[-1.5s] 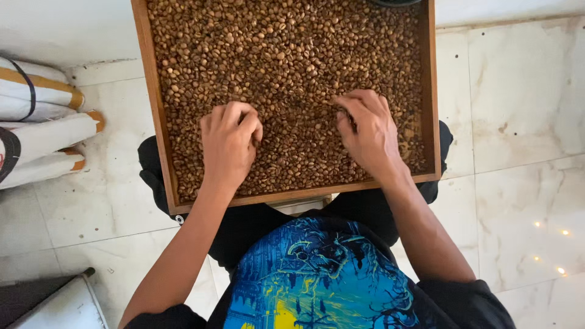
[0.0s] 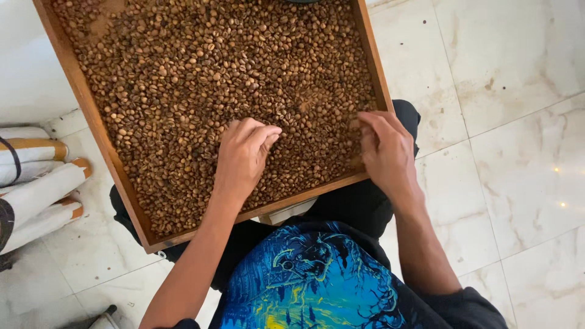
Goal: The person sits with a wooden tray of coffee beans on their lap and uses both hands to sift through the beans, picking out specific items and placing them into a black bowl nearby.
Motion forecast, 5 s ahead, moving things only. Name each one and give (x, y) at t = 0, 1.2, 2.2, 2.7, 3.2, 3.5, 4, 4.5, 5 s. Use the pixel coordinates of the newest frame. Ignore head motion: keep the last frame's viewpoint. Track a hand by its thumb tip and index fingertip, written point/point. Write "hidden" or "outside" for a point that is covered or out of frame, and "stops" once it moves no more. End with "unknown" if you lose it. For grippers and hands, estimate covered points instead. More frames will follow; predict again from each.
pile of roasted coffee beans: (224, 96) (222, 106) (228, 111) (226, 111) (228, 103) stops
left hand: (275, 132)/(278, 131) (255, 141)/(260, 131) (223, 134)/(215, 126) (241, 139)/(226, 116) (243, 145)/(223, 110) (220, 142)/(182, 107) (211, 92)/(205, 67) (235, 122)/(225, 111) (244, 166)/(227, 121)
right hand: (368, 129)/(360, 115) (279, 147)/(269, 125) (300, 114)/(294, 103) (300, 104)/(292, 86) (271, 155)/(266, 128) (262, 142)/(262, 98) (217, 95)/(216, 67) (269, 111)/(247, 102) (262, 154)/(239, 121)

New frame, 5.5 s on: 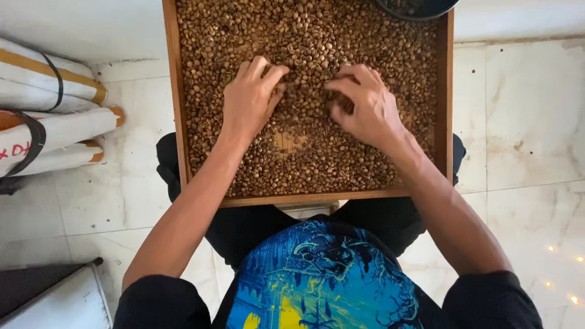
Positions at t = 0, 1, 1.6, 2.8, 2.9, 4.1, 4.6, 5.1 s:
pile of roasted coffee beans: (308, 84) (312, 86) (308, 88) (312, 85) (318, 83) (336, 73) (335, 78) (323, 91)
left hand: (277, 87)/(282, 70) (329, 151)/(317, 107) (288, 99)/(261, 58) (337, 135)/(329, 95) (338, 138)/(329, 97) (435, 124)/(422, 131) (422, 128)/(413, 133) (367, 136)/(369, 132)
right hand: (336, 104)/(327, 86) (329, 132)/(327, 100) (310, 106)/(313, 74) (377, 127)/(382, 97) (389, 142)/(388, 114) (463, 155)/(459, 144) (448, 165)/(447, 157) (390, 166)/(387, 158)

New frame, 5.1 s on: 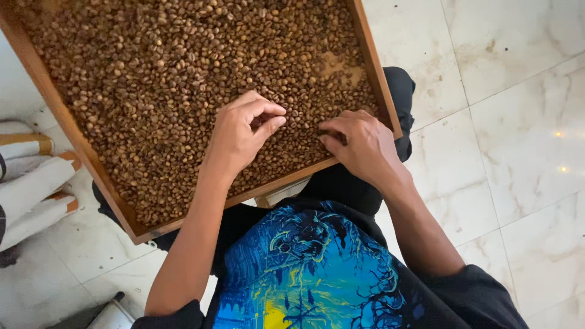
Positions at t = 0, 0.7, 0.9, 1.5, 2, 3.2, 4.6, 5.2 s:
pile of roasted coffee beans: (201, 87) (198, 87) (195, 84) (198, 84) (200, 83) (177, 66) (178, 110) (162, 123)
left hand: (283, 117)/(285, 111) (262, 124)/(266, 118) (262, 123)/(268, 115) (267, 127)/(274, 117) (235, 113)/(241, 102) (313, 15)/outside (97, 190)/(96, 178) (106, 200)/(109, 194)
right hand: (326, 137)/(321, 128) (306, 133)/(306, 128) (302, 130)/(300, 128) (311, 132)/(309, 124) (262, 89)/(261, 85) (342, 31)/(339, 15) (147, 173)/(145, 165) (160, 155)/(188, 170)

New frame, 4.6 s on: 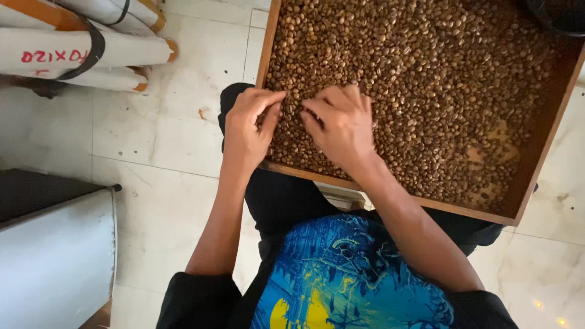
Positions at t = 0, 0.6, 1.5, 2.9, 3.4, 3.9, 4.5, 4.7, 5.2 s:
pile of roasted coffee beans: (407, 87) (389, 89) (418, 63) (407, 85) (414, 83) (411, 86) (412, 90) (411, 89) (418, 87)
left hand: (275, 101)/(286, 92) (279, 115)/(280, 111) (364, 96)/(353, 107) (395, 93)/(386, 85) (394, 82)/(377, 85) (416, 125)/(439, 93) (423, 135)/(427, 129) (421, 131)/(426, 127) (442, 119)/(442, 113)
right hand: (303, 114)/(307, 106) (337, 109)/(341, 135) (374, 111)/(380, 96) (457, 110)/(458, 97) (492, 100)/(494, 107) (475, 129)/(490, 118) (456, 155)/(460, 151) (445, 149)/(451, 141) (501, 142)/(487, 158)

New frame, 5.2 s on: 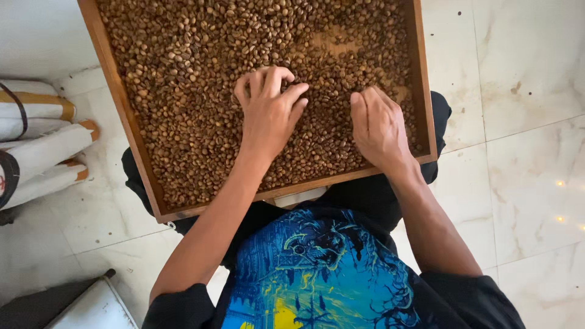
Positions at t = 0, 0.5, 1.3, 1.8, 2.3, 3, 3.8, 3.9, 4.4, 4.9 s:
pile of roasted coffee beans: (262, 82) (258, 67) (254, 80) (251, 83) (260, 84) (254, 90) (260, 81) (258, 82) (256, 77) (261, 82)
left hand: (304, 98)/(302, 93) (327, 65)/(317, 72) (175, 108)/(169, 84) (250, 174)/(212, 120) (263, 135)/(246, 97) (254, 146)/(242, 94) (246, 111)/(191, 53) (260, 110)/(214, 49) (254, 50)/outside (268, 102)/(264, 81)
right hand: (357, 96)/(361, 113) (344, 68)/(343, 62) (249, 117)/(252, 70) (273, 92)/(260, 78) (283, 135)/(282, 105) (272, 162)/(258, 107) (302, 79)/(317, 29) (287, 84)/(293, 32) (264, 45)/outside (293, 100)/(280, 75)

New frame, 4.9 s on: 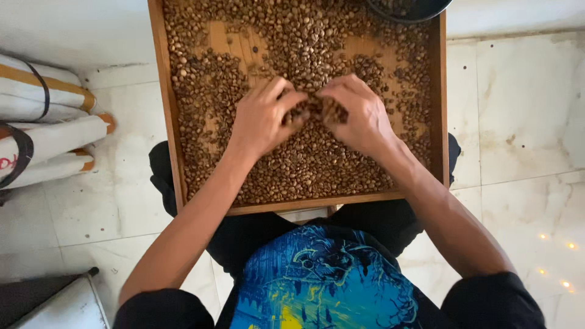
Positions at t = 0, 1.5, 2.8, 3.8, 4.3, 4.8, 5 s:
left hand: (303, 118)/(303, 100) (322, 133)/(309, 77) (274, 142)/(248, 98) (325, 139)/(317, 99) (256, 98)/(238, 68) (279, 115)/(283, 107) (315, 103)/(322, 96)
right hand: (326, 120)/(319, 97) (335, 121)/(338, 87) (312, 161)/(307, 121) (329, 129)/(325, 99) (308, 70)/(313, 65) (387, 89)/(378, 125) (378, 104)/(377, 121)

